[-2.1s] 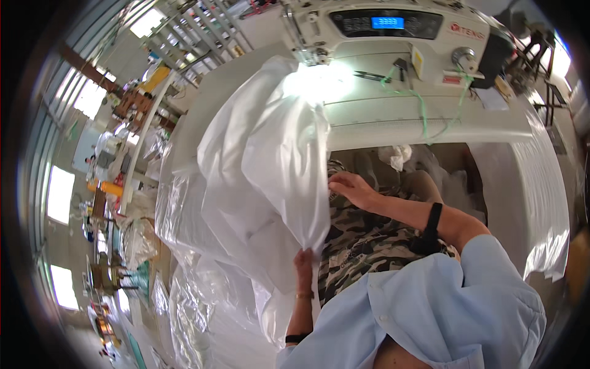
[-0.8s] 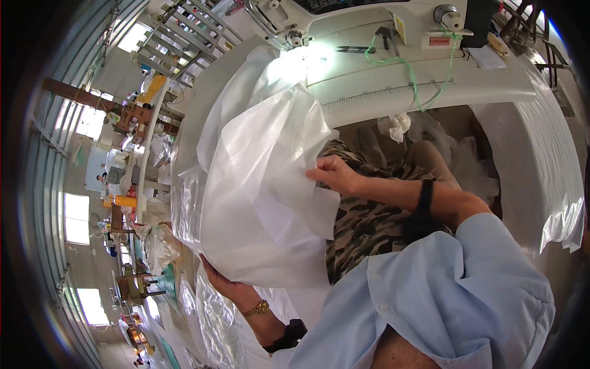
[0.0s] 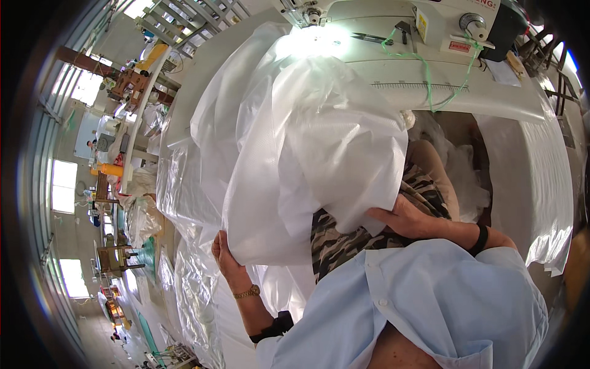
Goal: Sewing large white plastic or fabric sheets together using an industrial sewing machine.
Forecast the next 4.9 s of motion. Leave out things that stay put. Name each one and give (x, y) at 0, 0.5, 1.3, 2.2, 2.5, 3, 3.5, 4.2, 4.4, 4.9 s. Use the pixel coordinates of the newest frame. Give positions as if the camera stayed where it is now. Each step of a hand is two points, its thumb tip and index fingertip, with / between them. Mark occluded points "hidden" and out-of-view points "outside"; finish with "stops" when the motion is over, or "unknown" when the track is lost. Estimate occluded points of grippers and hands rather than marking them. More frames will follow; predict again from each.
large white layered plastic sheet: (290, 152) (297, 152) (293, 138) (302, 131) (302, 133) (301, 137) (301, 138) (305, 133) (308, 136) (307, 142)
left hand: (219, 233)/(222, 232) (225, 229)/(229, 227) (302, 205)/(278, 198) (298, 199)/(284, 200) (303, 204)/(290, 204) (309, 207)/(297, 205) (308, 195)/(291, 185) (320, 201)/(295, 192) (316, 200)/(302, 196) (301, 211)/(304, 207)
right hand: (371, 218)/(364, 207) (464, 180)/(470, 170) (312, 212)/(309, 203) (328, 178)/(322, 173) (331, 119)/(337, 97) (364, 241)/(359, 239) (392, 163)/(388, 150) (294, 224)/(294, 217) (306, 250)/(304, 234) (378, 174)/(382, 178)

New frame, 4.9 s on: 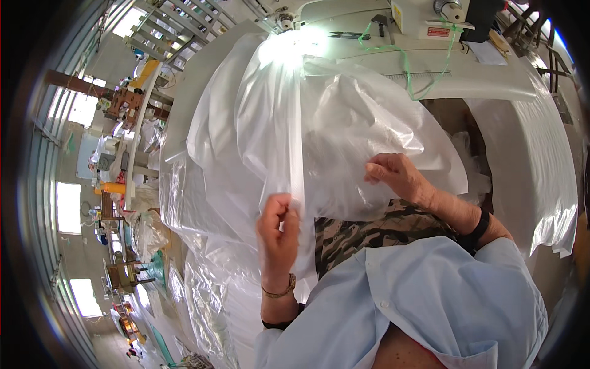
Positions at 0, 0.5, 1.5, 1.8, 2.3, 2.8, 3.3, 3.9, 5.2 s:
large white layered plastic sheet: (293, 143) (291, 142) (295, 137) (295, 139) (294, 137) (292, 132) (256, 137) (252, 129) (207, 127)
left hand: (292, 211)/(295, 206) (314, 198)/(314, 199) (297, 183)/(300, 197) (306, 189)/(310, 195) (308, 189)/(309, 198) (289, 181)/(290, 187) (311, 166)/(301, 176) (314, 178)/(315, 177) (257, 192)/(264, 191)
right hand: (368, 168)/(374, 172) (333, 215)/(342, 208) (331, 237)/(339, 226) (321, 249)/(329, 240) (334, 249)/(330, 244) (426, 125)/(434, 115) (383, 181)/(400, 174) (330, 227)/(340, 217) (264, 210)/(244, 196)

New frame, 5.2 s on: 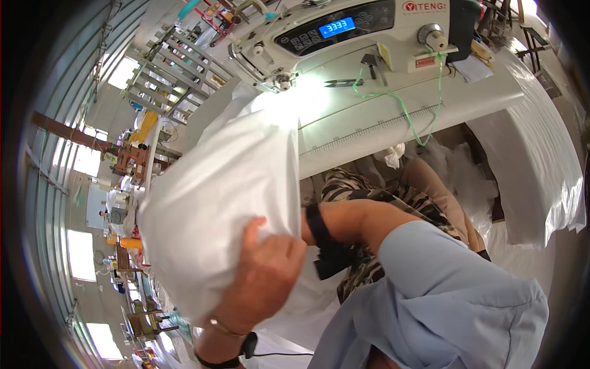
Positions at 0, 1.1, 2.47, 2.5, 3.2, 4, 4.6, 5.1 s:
large white layered plastic sheet: (226, 194) (263, 225) (265, 216) (265, 216) (264, 192) (250, 178) (270, 190) (274, 190)
left hand: (288, 255)/(294, 253) (320, 251)/(311, 237) (320, 250)/(317, 237) (322, 250)/(319, 236) (337, 225)/(333, 229) (307, 137)/(305, 141) (345, 230)/(342, 216) (326, 258)/(317, 256)
right hand: (289, 262)/(269, 251) (315, 182)/(311, 178) (312, 146)/(303, 132) (311, 144)/(303, 130) (303, 144)/(302, 115) (310, 131)/(301, 115) (311, 124)/(301, 109) (326, 184)/(337, 173)

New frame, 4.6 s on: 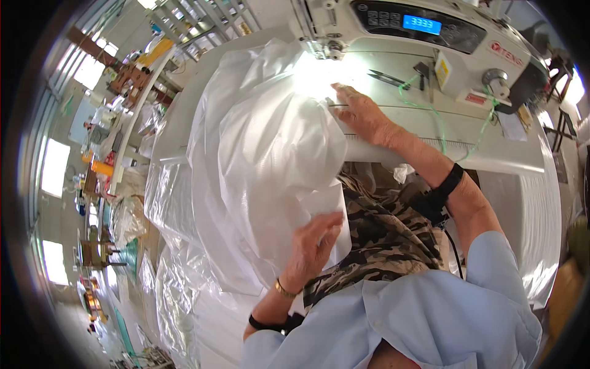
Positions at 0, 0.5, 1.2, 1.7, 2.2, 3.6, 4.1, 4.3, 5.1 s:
large white layered plastic sheet: (267, 161) (269, 160) (256, 159) (242, 163) (255, 172) (252, 170) (256, 171) (259, 170) (261, 172)
left hand: (338, 232)/(339, 217) (296, 245)/(287, 240) (298, 211)/(296, 208) (263, 253)/(262, 246) (325, 246)/(327, 228) (198, 213)/(201, 205) (213, 217)/(216, 211) (208, 214)/(214, 212) (293, 236)/(288, 236)
right hand: (339, 108)/(334, 87) (334, 177)/(349, 169) (327, 182)/(318, 186) (337, 190)/(333, 193) (361, 186)/(364, 181) (305, 197)/(310, 195) (273, 195)/(257, 194) (288, 210)/(277, 211) (289, 277)/(288, 269)

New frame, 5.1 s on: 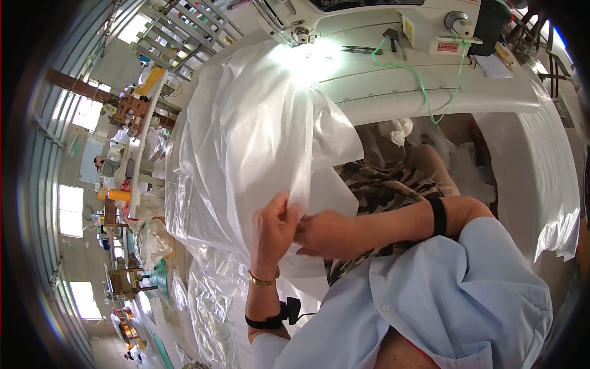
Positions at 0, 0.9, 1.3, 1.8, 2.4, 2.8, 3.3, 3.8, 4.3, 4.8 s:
large white layered plastic sheet: (263, 152) (259, 154) (259, 157) (252, 159) (265, 148) stops
left hand: (301, 205)/(297, 208) (228, 143)/(225, 146) (218, 130)/(212, 149) (194, 76)/(189, 80) (279, 173)/(275, 175) (256, 169)/(256, 168) (318, 192)/(318, 192) (325, 194)/(330, 192) (318, 176)/(323, 187) (314, 179)/(314, 179)
right hand: (303, 248)/(302, 241) (304, 95)/(299, 97) (299, 121)/(294, 127) (282, 105)/(281, 122) (331, 188)/(322, 190) (320, 218)/(321, 216) (334, 200)/(339, 195) (334, 223)/(337, 215) (336, 227)/(334, 221) (318, 192)/(311, 193)

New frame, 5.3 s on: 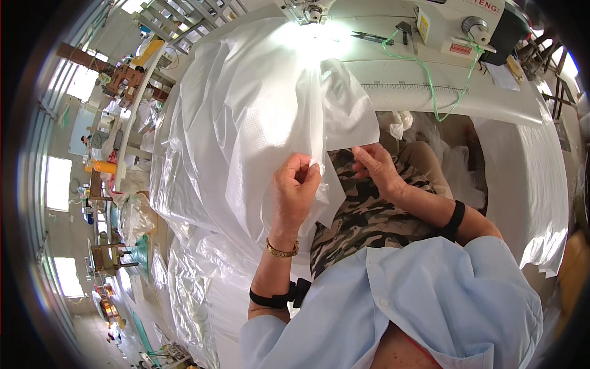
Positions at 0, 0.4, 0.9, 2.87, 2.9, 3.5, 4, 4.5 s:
large white layered plastic sheet: (263, 127) (257, 133) (251, 141) (249, 146) (249, 146) (247, 146) (247, 139) (260, 112)
left hand: (315, 165)/(313, 167) (321, 161)/(319, 157) (318, 154)/(321, 148) (323, 162)/(308, 145) (322, 162)/(306, 143) (315, 158)/(308, 138) (308, 154)/(308, 142) (311, 158)/(316, 150)
right hand: (351, 150)/(353, 158) (343, 147)/(342, 139) (328, 157)/(323, 148) (328, 155)/(323, 154) (327, 155)/(322, 154) (316, 139)/(321, 127) (318, 111)/(320, 90) (309, 81)/(312, 60)

